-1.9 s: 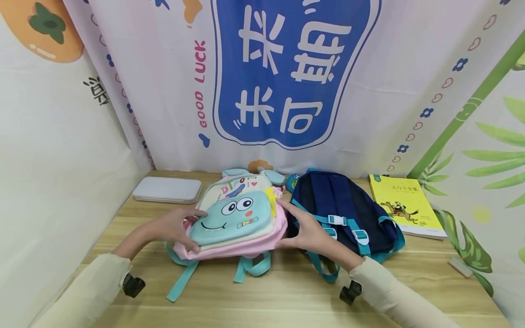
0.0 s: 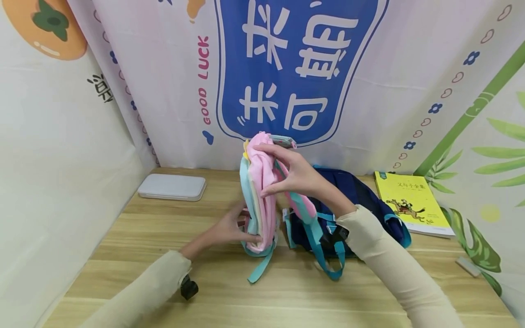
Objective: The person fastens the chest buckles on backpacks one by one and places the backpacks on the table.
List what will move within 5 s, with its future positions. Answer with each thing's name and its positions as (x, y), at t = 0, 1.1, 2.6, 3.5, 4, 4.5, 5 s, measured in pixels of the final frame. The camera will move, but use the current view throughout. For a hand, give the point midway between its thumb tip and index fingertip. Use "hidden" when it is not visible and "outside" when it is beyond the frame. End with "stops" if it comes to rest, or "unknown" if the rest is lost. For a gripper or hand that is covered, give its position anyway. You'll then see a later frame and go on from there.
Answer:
pink and teal dinosaur backpack: (262, 195) (247, 194) (234, 192) (230, 201) (233, 208) (236, 211) (237, 215)
left hand: (252, 219) (220, 161) (196, 170) (187, 185) (186, 200) (189, 211) (185, 222)
right hand: (250, 170) (226, 169) (258, 218) (255, 227) (259, 229) stops

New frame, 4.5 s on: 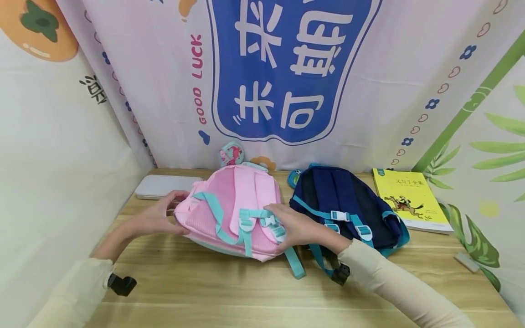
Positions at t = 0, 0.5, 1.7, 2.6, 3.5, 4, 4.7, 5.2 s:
left hand: (185, 212) (181, 223) (234, 215) (243, 220) (241, 218) (235, 215) (224, 217) (223, 216)
right hand: (261, 228) (259, 229) (258, 227) (260, 226) (259, 227) (257, 233) (243, 226) (242, 228)

